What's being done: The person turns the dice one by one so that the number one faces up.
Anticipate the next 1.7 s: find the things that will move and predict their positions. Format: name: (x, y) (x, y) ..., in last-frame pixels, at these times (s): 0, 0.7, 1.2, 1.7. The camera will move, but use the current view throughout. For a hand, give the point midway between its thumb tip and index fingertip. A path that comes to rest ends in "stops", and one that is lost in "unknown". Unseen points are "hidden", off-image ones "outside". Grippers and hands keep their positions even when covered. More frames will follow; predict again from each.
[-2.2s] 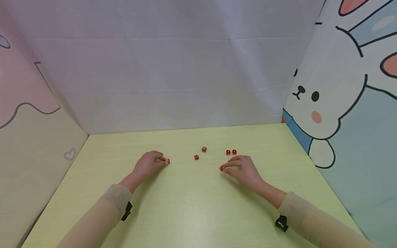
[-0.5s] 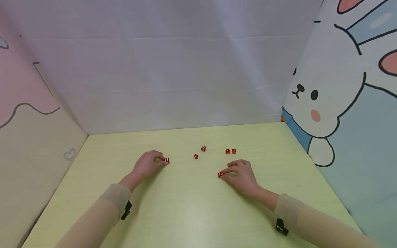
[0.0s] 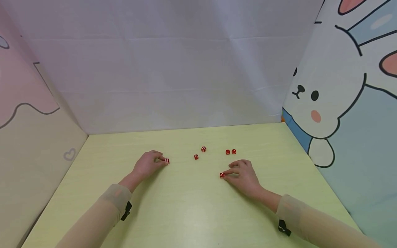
right hand: (223, 177) (224, 173) stops

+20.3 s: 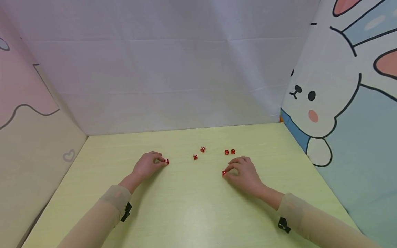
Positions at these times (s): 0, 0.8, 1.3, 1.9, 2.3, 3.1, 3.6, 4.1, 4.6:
red die with white pips: (224, 173) (236, 165) (242, 158) (242, 152) (239, 152) stops
right hand: (224, 174) (237, 167) (243, 160) (242, 153) (240, 152) (239, 151) (242, 148) (239, 151) (236, 156)

